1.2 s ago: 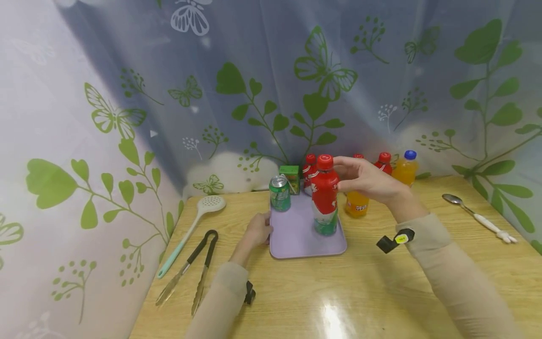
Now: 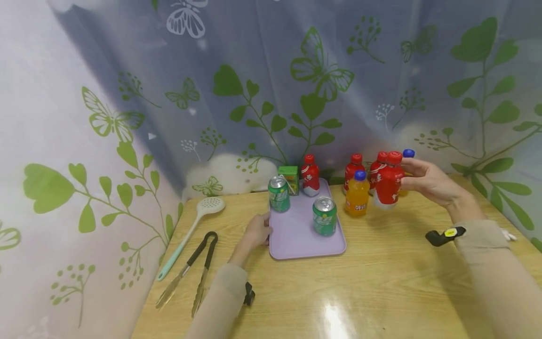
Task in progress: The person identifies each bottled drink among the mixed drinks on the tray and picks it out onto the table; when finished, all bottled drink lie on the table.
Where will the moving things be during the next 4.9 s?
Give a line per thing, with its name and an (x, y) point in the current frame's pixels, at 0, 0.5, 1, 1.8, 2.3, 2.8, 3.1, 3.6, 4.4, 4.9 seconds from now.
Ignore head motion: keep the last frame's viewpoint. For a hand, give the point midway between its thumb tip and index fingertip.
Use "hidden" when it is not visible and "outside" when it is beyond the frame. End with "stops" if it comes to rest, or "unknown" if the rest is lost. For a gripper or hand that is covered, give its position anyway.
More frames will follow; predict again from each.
red bottle with red cap: (310, 175) (310, 175) (310, 175) (310, 175) (310, 175) (310, 175) (310, 175) (310, 176) (308, 173) (303, 166)
right hand: (390, 172) (384, 178) (383, 181) (399, 155) (317, 157) (308, 164) (307, 167) (309, 168) (306, 165) (304, 158)

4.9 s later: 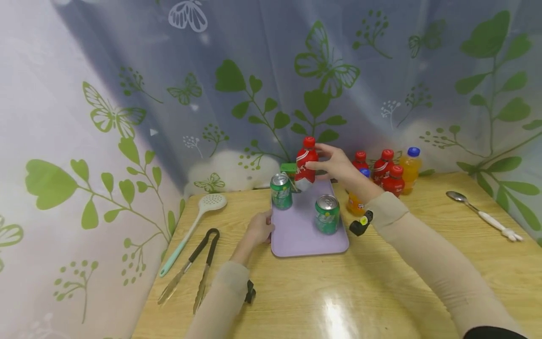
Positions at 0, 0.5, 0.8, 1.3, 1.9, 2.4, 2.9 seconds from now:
red bottle with red cap: (306, 164) (306, 162) (308, 166) (323, 172) (364, 176) (406, 180) (424, 185)
right hand: (307, 155) (311, 152) (311, 155) (325, 158) (362, 163) (406, 167) (426, 175)

